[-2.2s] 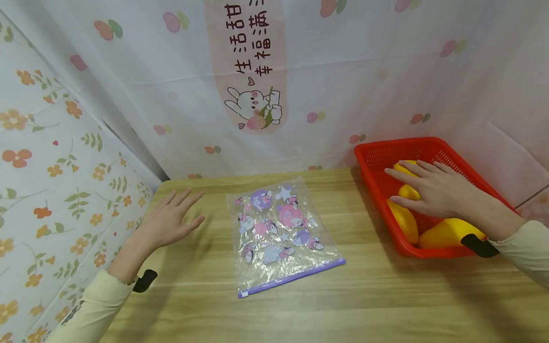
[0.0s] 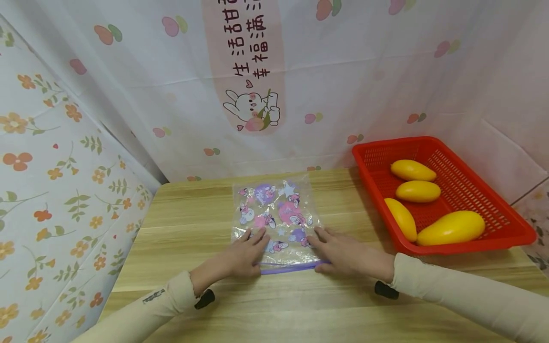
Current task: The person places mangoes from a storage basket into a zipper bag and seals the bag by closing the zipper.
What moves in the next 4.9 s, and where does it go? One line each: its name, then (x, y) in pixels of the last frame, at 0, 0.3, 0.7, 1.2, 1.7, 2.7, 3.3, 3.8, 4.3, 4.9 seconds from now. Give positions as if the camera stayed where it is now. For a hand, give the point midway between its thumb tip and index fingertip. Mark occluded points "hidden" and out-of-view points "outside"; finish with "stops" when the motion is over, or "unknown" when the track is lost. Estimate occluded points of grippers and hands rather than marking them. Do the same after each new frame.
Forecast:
clear patterned zipper bag with purple zipper: (276, 224) (278, 223) (280, 221) (283, 218) (283, 216) stops
left hand: (267, 253) (268, 251) (271, 248) (270, 243) (271, 240) (276, 237) (275, 237) stops

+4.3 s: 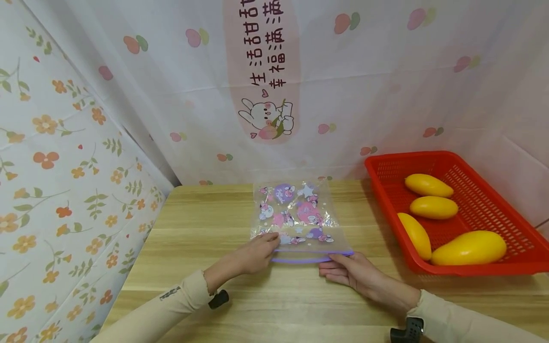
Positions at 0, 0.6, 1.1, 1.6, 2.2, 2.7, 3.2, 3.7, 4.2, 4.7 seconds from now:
left hand: (281, 246) (280, 245) (278, 243) (276, 223) (276, 229) (282, 243) (279, 250) (278, 254) stops
right hand: (329, 257) (329, 258) (327, 263) (326, 269) (327, 271) (330, 271) (332, 279) (333, 271) (340, 260) (344, 245)

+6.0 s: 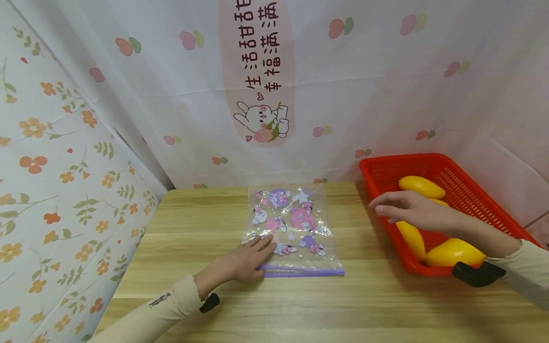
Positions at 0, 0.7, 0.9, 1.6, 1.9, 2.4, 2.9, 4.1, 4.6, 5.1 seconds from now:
large yellow mango: (460, 252) (460, 252) (460, 252) (460, 252) (460, 252) (460, 252) (460, 252) hidden hidden (455, 243)
right hand: (380, 211) (399, 204) (403, 205) (412, 211) (418, 223) (447, 239) (464, 246) unknown

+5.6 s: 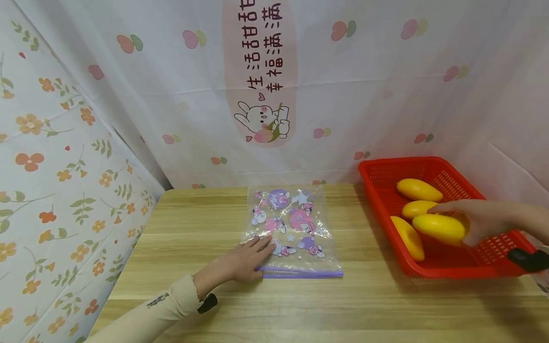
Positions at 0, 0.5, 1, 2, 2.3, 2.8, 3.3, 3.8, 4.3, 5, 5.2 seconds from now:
large yellow mango: (443, 228) (436, 233) (433, 226) (430, 214) (428, 206) (423, 201) (419, 196) (409, 198) (401, 197) (392, 197) (389, 198)
right hand: (450, 233) (440, 230) (438, 224) (431, 213) (431, 207) (426, 201) (421, 196) (412, 198) (403, 196) (394, 195) (391, 195)

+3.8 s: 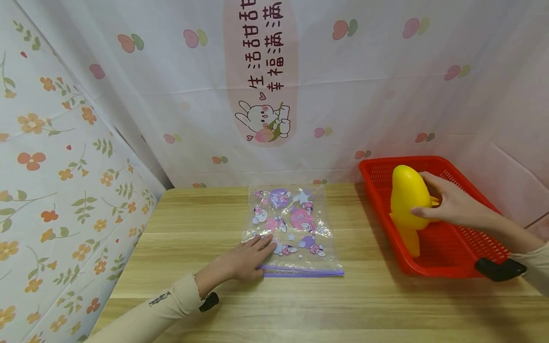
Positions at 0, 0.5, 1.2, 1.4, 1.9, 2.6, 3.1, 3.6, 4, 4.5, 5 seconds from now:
large yellow mango: (410, 197) (402, 196) (393, 196) (390, 197) (379, 203) (368, 209) (358, 212) (349, 222) (343, 232) (340, 246) (336, 256)
right hand: (413, 197) (404, 195) (395, 194) (392, 195) (382, 199) (370, 204) (359, 208) (350, 214) (344, 221) (340, 235) (335, 243)

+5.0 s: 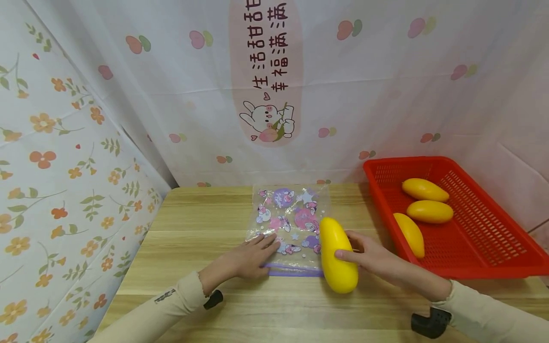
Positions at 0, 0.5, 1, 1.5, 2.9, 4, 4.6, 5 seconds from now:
large yellow mango: (339, 255) (332, 262) (328, 270) (322, 274) (315, 287) (308, 298) stops
right hand: (339, 243) (333, 248) (327, 254) (322, 258) (314, 271) (305, 281) stops

